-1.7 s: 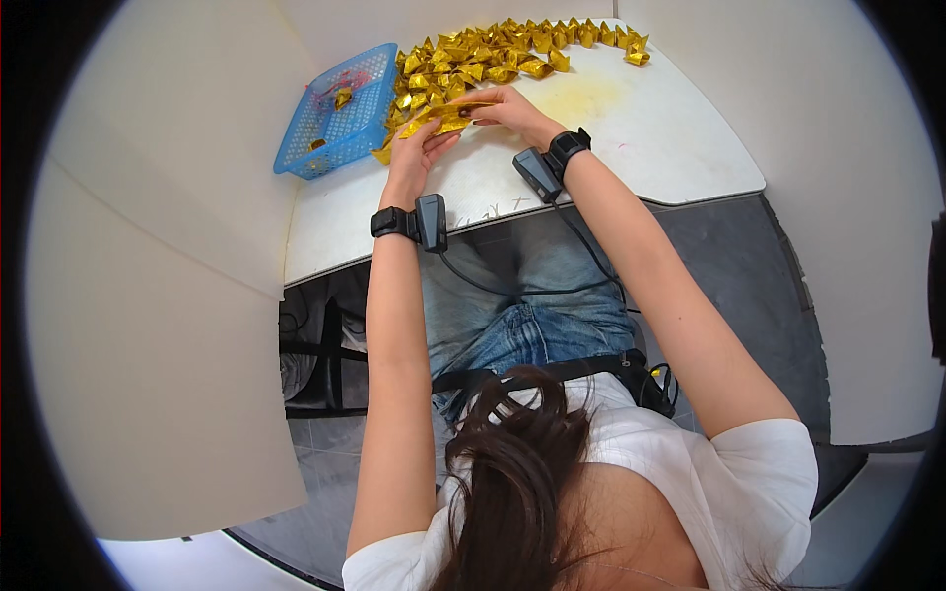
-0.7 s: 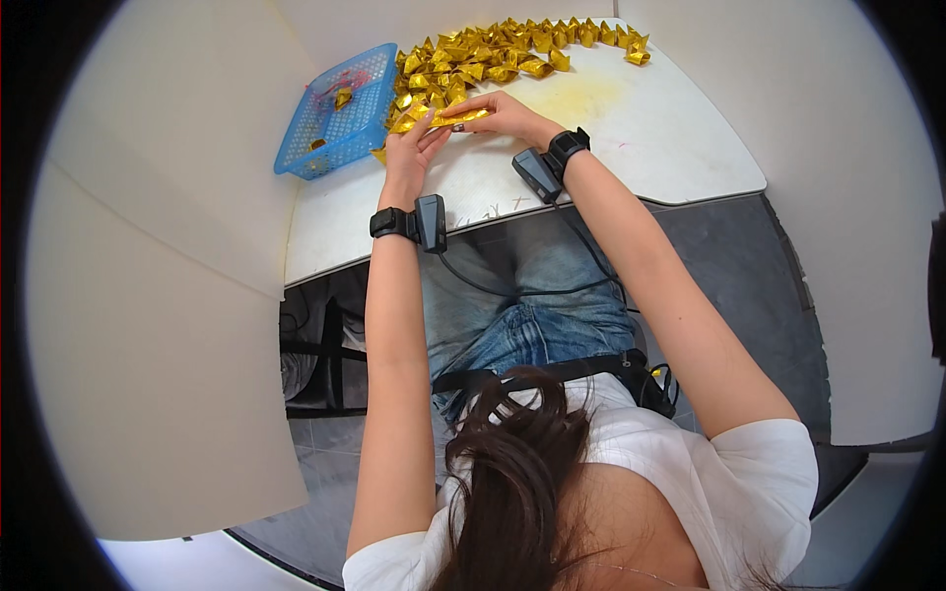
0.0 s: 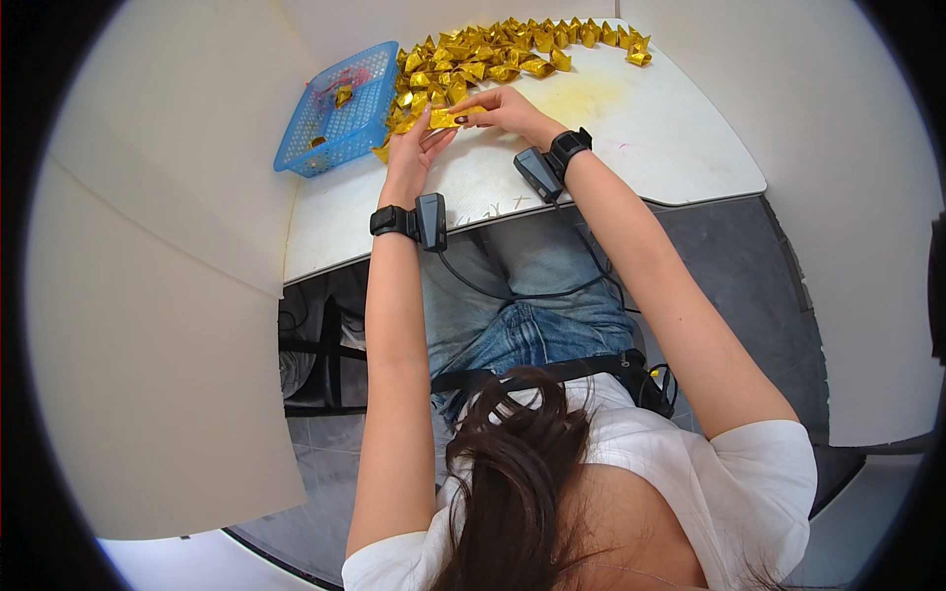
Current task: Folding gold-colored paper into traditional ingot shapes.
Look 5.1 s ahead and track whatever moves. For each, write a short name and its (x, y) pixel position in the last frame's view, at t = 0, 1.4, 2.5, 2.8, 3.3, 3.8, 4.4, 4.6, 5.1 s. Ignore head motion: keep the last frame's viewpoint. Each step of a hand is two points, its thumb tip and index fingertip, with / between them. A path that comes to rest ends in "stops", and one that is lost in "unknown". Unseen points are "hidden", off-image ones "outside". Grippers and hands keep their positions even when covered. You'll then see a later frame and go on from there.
left hand: (427, 111)/(438, 110) (440, 117)/(443, 113) (423, 106)/(442, 111) (437, 115)/(445, 107) (449, 124)/(441, 106) (449, 123)/(453, 118) (459, 130)/(460, 124) stops
right hand: (468, 123)/(452, 113) (464, 110)/(466, 111) (481, 95)/(488, 93) (476, 94)/(474, 91) (478, 100)/(470, 90) (469, 101)/(465, 67) (466, 112)/(460, 90) (465, 111)/(463, 99) (464, 113)/(460, 99)

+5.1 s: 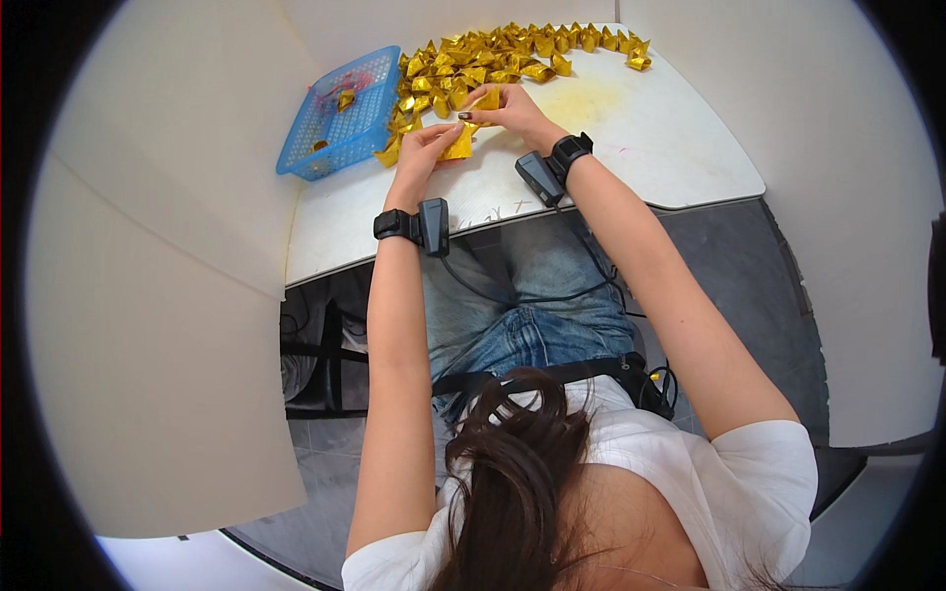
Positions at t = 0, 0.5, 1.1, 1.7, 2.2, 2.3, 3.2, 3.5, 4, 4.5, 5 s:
left hand: (458, 129)/(463, 128) (459, 129)/(462, 130) (455, 128)/(456, 127) (456, 129)/(459, 128) (453, 127)/(457, 127) (454, 126)/(458, 126) (437, 108)/(461, 120) (430, 107)/(458, 120) (423, 109)/(456, 121) (433, 109)/(459, 121) (469, 141)/(462, 120)

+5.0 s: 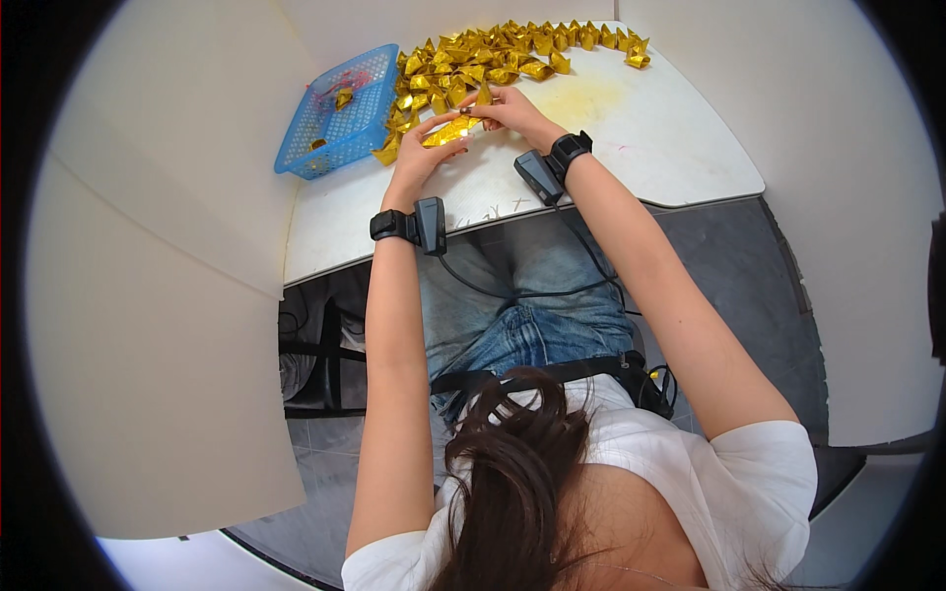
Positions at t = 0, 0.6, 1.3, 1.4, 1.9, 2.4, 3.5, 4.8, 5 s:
left hand: (466, 139)/(460, 118) (472, 151)/(463, 117) (436, 110)/(457, 122) (435, 110)/(457, 122) (450, 124)/(455, 125) (452, 126)/(457, 122) (440, 118)/(450, 122) (450, 125)/(450, 115) (454, 129)/(450, 116)

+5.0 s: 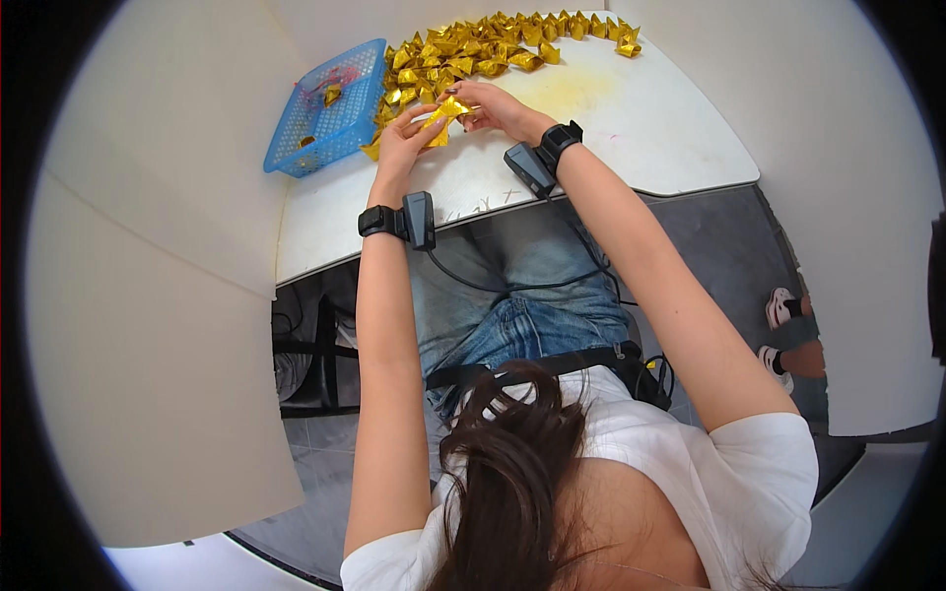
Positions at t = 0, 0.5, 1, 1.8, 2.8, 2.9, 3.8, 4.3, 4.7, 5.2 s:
gold paper ingot: (445, 117) (436, 118) (428, 106) (432, 103) (438, 109) stops
left hand: (443, 122)/(438, 108) (439, 120)/(425, 103) (421, 116)/(408, 100) (416, 115)/(422, 96) (419, 110)/(423, 114) (419, 110)/(423, 114) (433, 117)/(426, 107) (438, 120)/(431, 109) (445, 126)/(436, 110) (445, 123)/(439, 110)
right hand: (455, 96)/(443, 100) (451, 110)/(446, 105) (460, 108)/(449, 100) (467, 91)/(454, 96) (456, 102)/(442, 87) (456, 101)/(442, 88) (458, 107)/(440, 88) (457, 109)/(438, 89) (455, 106)/(442, 84) (457, 107)/(449, 77)

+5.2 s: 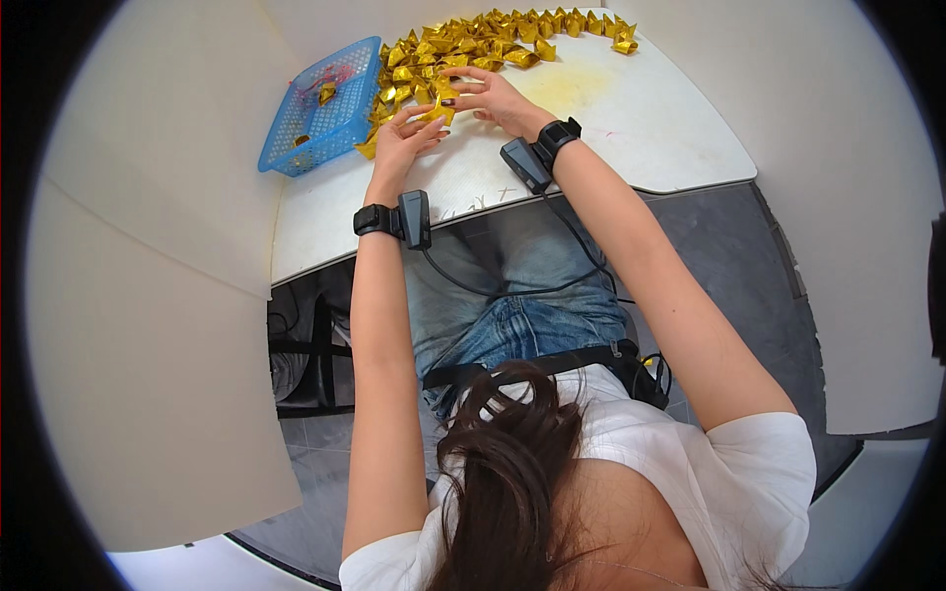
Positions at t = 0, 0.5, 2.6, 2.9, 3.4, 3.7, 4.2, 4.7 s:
left hand: (440, 121)/(435, 108) (427, 107)/(432, 101) (436, 120)/(431, 94) (420, 110)/(429, 94) (406, 105)/(428, 98) (408, 101)/(430, 92) (410, 94)/(435, 87) (425, 100)/(436, 91)
right hand: (453, 105)/(445, 75) (453, 100)/(440, 70) (449, 110)/(433, 99) (449, 110)/(432, 99) (450, 94)/(437, 93) (451, 92)/(442, 90) stops

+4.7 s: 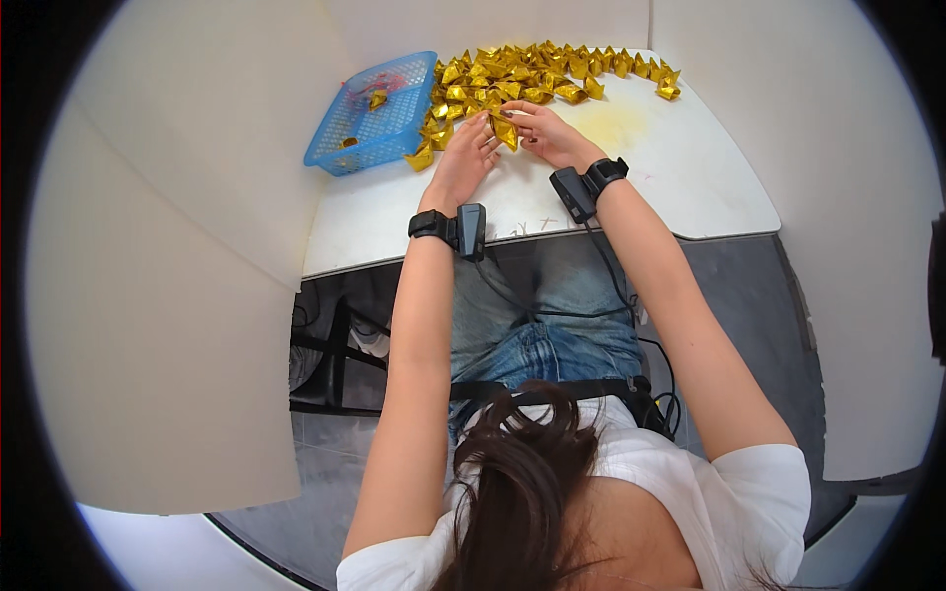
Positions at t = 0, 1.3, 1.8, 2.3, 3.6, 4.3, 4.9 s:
gold paper ingot: (504, 130) (503, 123) (505, 128) (491, 127) (491, 111) stops
left hand: (478, 122)/(488, 114) (500, 128)/(498, 114) (509, 138)/(503, 115) (485, 122)/(486, 116) (459, 115)/(486, 125) (459, 116)/(486, 124) (467, 124)/(482, 122)
right hand: (508, 117)/(499, 111) (513, 113)/(508, 104) (514, 117)/(508, 106) (508, 116)/(498, 109) (571, 84)/(587, 79) (526, 99)/(515, 93) (513, 122)/(502, 112)

